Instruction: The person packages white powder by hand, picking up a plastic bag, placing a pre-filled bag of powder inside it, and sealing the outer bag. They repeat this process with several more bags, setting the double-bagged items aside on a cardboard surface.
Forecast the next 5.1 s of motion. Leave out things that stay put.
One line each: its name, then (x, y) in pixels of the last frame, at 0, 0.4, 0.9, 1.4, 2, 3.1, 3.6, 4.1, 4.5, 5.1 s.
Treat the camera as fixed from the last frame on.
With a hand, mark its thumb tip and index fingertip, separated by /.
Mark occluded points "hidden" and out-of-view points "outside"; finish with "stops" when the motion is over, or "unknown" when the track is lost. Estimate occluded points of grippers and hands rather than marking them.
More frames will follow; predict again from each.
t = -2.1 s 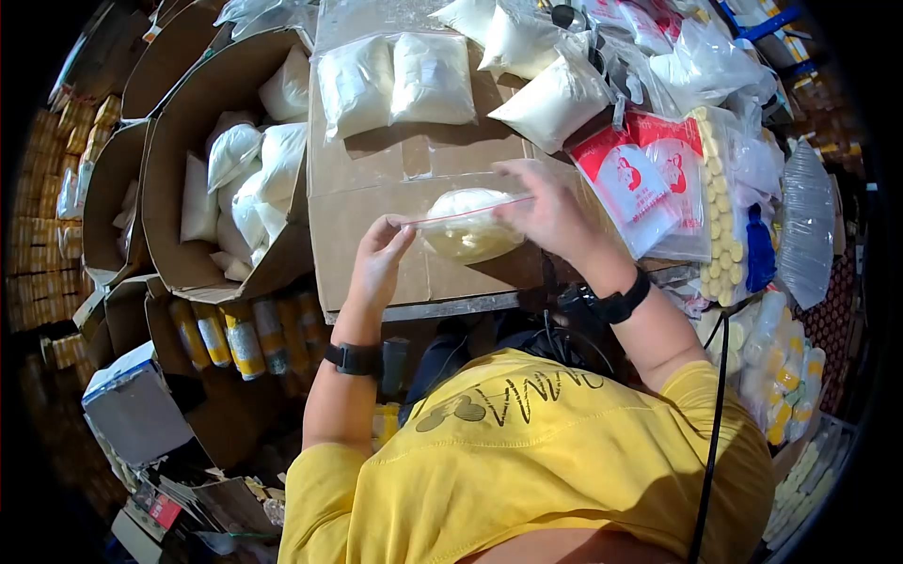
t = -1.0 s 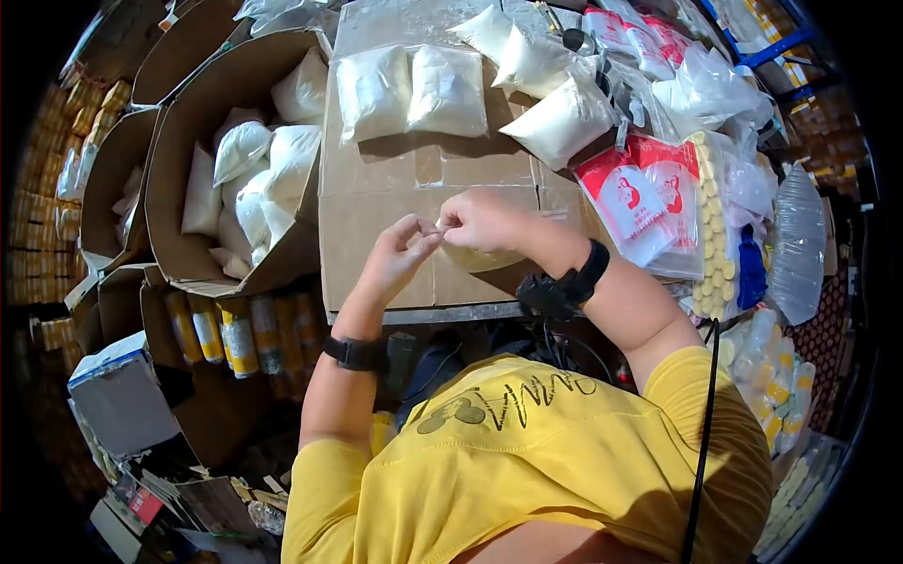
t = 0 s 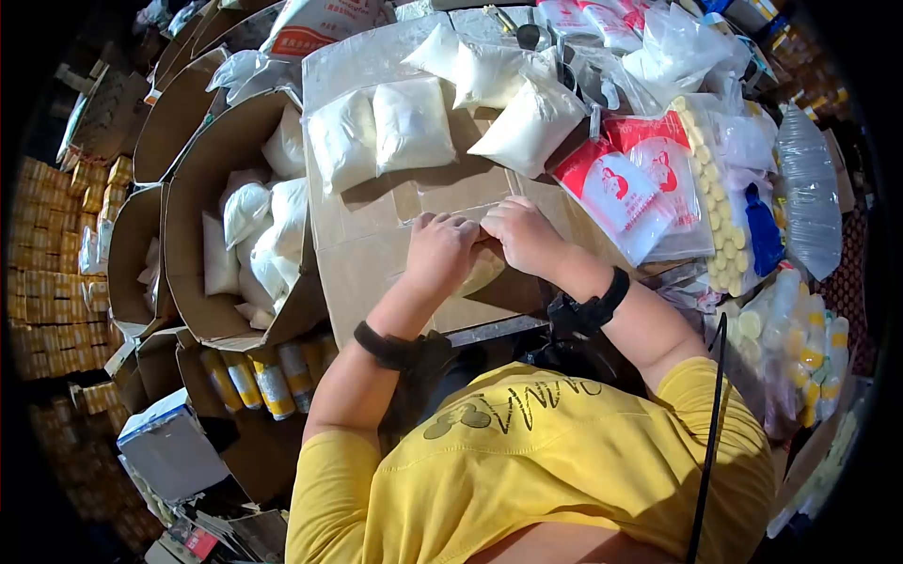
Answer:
double-bagged white powder: (481, 268) (463, 259) (465, 263) (356, 140) (358, 128) stops
clear zip bag: hidden hidden hidden hidden hidden hidden hidden hidden (662, 235) (705, 219)
left hand: (476, 247)/(471, 240) (424, 269)/(421, 266) (435, 305)/(426, 264) (360, 169)/(338, 152) (419, 193)/(423, 161) (584, 239)/(608, 206) (582, 239)/(606, 206) (583, 239)/(607, 206) (584, 241)/(606, 207) (634, 209)/(638, 212)
right hand: (494, 237)/(489, 235) (511, 226)/(513, 223) (499, 273)/(483, 245) (381, 147)/(391, 129) (671, 233)/(672, 232) (638, 235)/(640, 240) (663, 264)/(657, 265) (680, 253)/(678, 258) (663, 247)/(662, 251) (694, 238)/(695, 240)

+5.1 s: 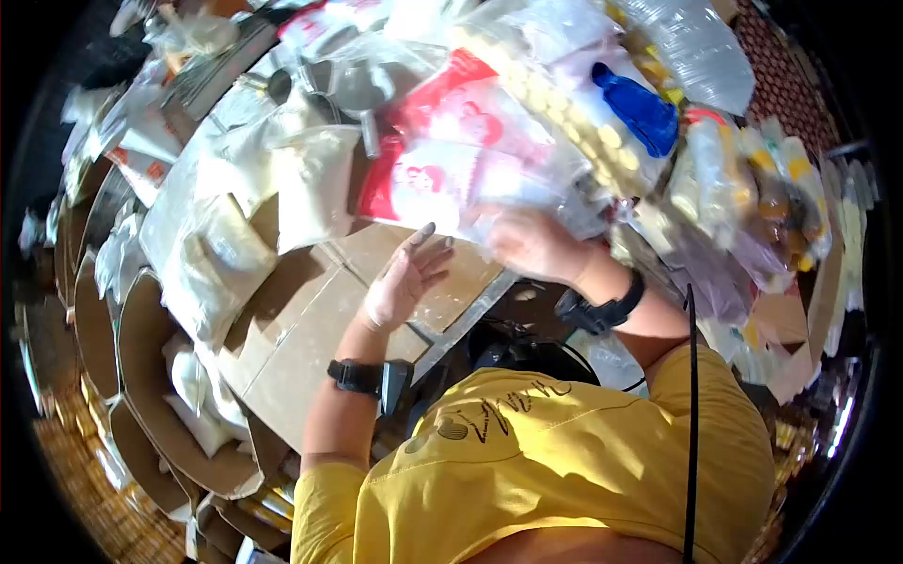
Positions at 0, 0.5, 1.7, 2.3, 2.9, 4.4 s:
bag of white powder: (313, 186) (313, 186) (313, 186) (313, 186) (313, 186) (341, 325)
clear zip bag: (497, 204) (344, 314) (250, 419) (240, 416) (273, 385) (271, 334)
left hand: (404, 251)/(431, 229) (310, 341)/(323, 334) (270, 428)/(273, 429) (280, 427)/(282, 427) (282, 405)/(288, 413) (268, 332)/(263, 319)
right hand: (491, 241)/(495, 243) (372, 362)/(367, 359) (278, 430)/(270, 417) (273, 424)/(277, 425) (293, 346)/(302, 344) (348, 308)/(338, 302)

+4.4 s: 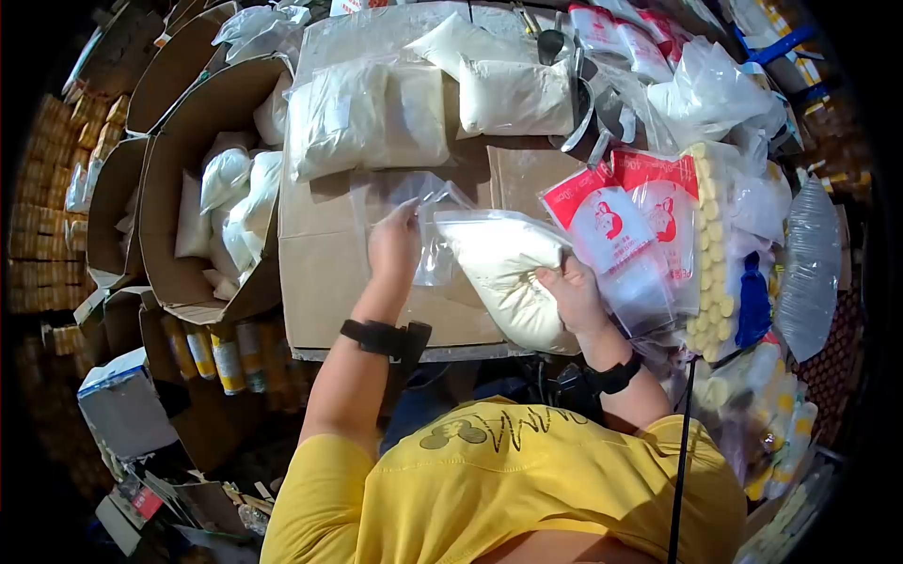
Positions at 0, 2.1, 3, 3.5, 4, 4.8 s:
bag of white powder: (511, 275) (453, 271) (452, 292) (473, 312) (444, 283) (445, 305)
clear zip bag: (412, 219) (451, 216) (450, 243) (474, 313) (447, 291) (445, 306)
left hand: (413, 214)/(415, 200) (417, 278)/(415, 273) (425, 287)/(424, 283) (404, 329)/(418, 324) (390, 304)/(396, 314) (390, 324)/(403, 323)
right hand: (540, 269)/(531, 256) (503, 257)/(495, 245) (478, 273)/(460, 270) (482, 294)/(477, 277) (507, 280)/(506, 292) (493, 287)/(494, 285)

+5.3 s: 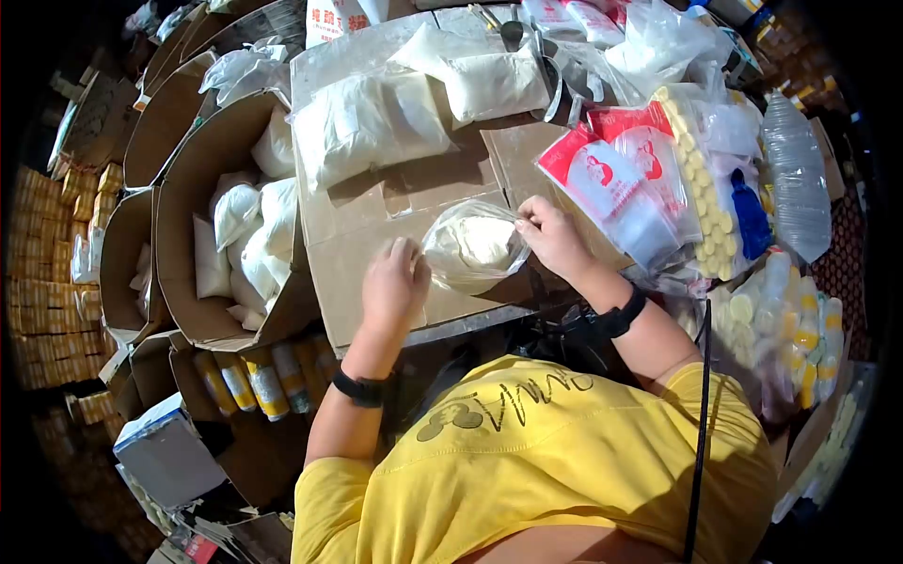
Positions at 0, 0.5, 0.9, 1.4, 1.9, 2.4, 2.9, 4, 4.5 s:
bag of white powder: (476, 247) (470, 235) (478, 248) (481, 252) (483, 254) (467, 240) (481, 248) (475, 237) (459, 221)
clear zip bag: (476, 245) (470, 229) (476, 244) (481, 249) (483, 248) (466, 233) (481, 247) (474, 234) (458, 216)
left hand: (425, 264)/(416, 254) (462, 281)/(472, 256) (430, 279)/(438, 270) (417, 283)/(421, 275) (443, 269)/(447, 265) (425, 265)/(426, 240) (433, 280)/(411, 255) (428, 252)/(431, 240) (399, 206)/(412, 205)
right hand: (521, 221)/(525, 215) (495, 264)/(494, 258) (548, 223)/(542, 216) (532, 221)/(539, 218) (510, 223)/(517, 218) (528, 226)/(512, 208) (539, 255)/(512, 192) (516, 212)/(506, 212) (511, 161)/(497, 168)

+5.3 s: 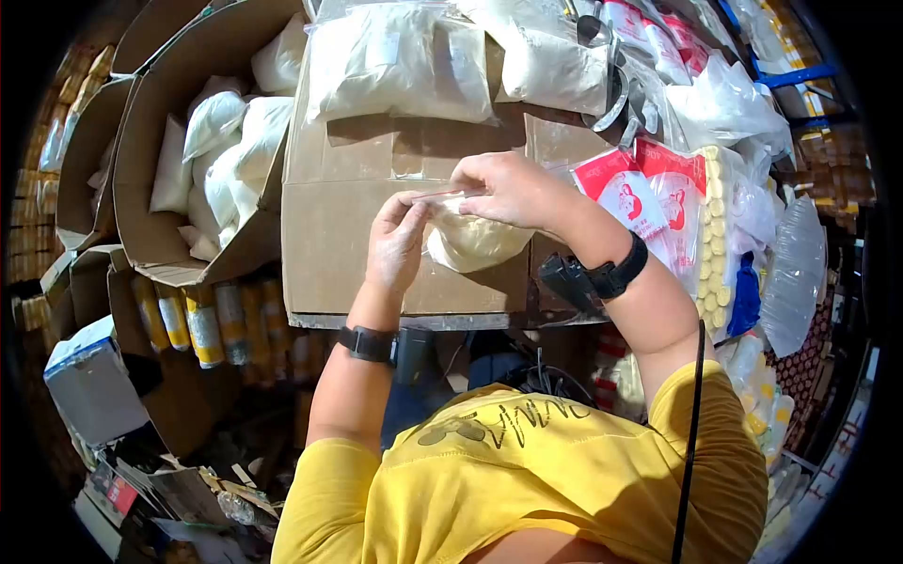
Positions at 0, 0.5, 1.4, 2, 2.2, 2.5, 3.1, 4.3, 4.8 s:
bag of white powder: (477, 235) (467, 237) (476, 234) (503, 221) (516, 239) (511, 223) (488, 218) (412, 141) (412, 141)
clear zip bag: (477, 231) (469, 232) (476, 230) (495, 217) (504, 240) (499, 219) (481, 216) (388, 159) (388, 159)
left hand: (422, 204)/(428, 197) (419, 202)/(421, 200) (426, 203)/(425, 202) (465, 198)/(465, 156) (567, 193)/(565, 179) (504, 198)/(503, 187) (408, 218)/(404, 217) (496, 194)/(492, 186) (545, 73)/(535, 71)
right hand: (467, 204)/(461, 187) (441, 200)/(445, 190) (469, 192)/(471, 186) (573, 183)/(572, 179) (569, 187)/(568, 180) (564, 182)/(561, 179) (559, 180)/(557, 174) (669, 240)/(676, 230) (686, 267)/(687, 262)

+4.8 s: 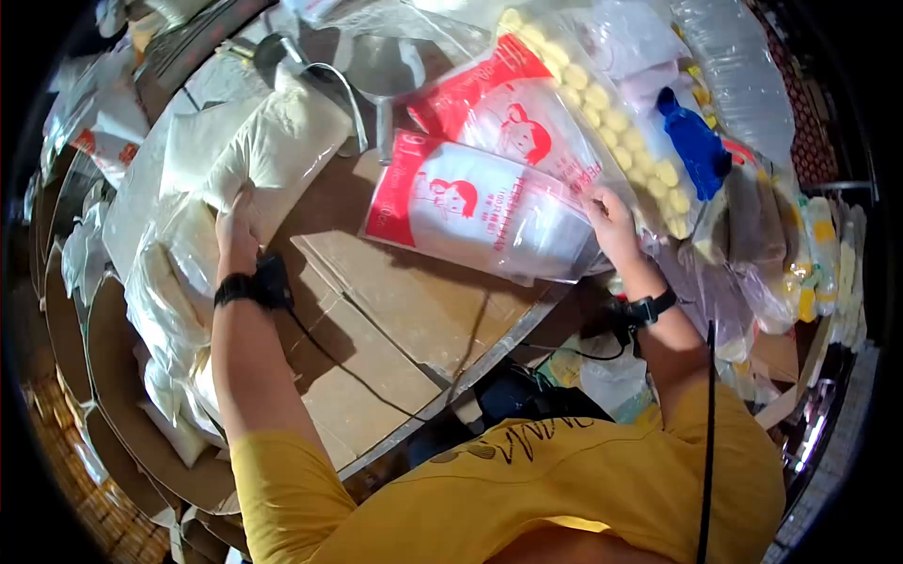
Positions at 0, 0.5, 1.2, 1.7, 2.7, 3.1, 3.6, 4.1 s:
bag of white powder: (279, 152) (357, 325) (354, 347) stops
clear zip bag: hidden (567, 236) (373, 444) (309, 537) (342, 421) (351, 417) (352, 438) (281, 503)
metal scoop: hidden (318, 115) (318, 115) (318, 115) (314, 117) (356, 67) (371, 69) (371, 69)
left hand: (250, 187)/(250, 184) (387, 397)/(393, 396) (356, 468)/(385, 414) (309, 515)/(310, 509) (335, 418)/(338, 418) (351, 415)/(356, 419) (339, 431)/(342, 433) (300, 492)/(295, 489)
right hand: (585, 202)/(582, 193) (590, 243)/(587, 244) (457, 464)/(441, 474) outside/(315, 548) (344, 131)/(364, 136) (370, 70)/(388, 69) (349, 273)/(353, 264) (333, 511)/(289, 510)

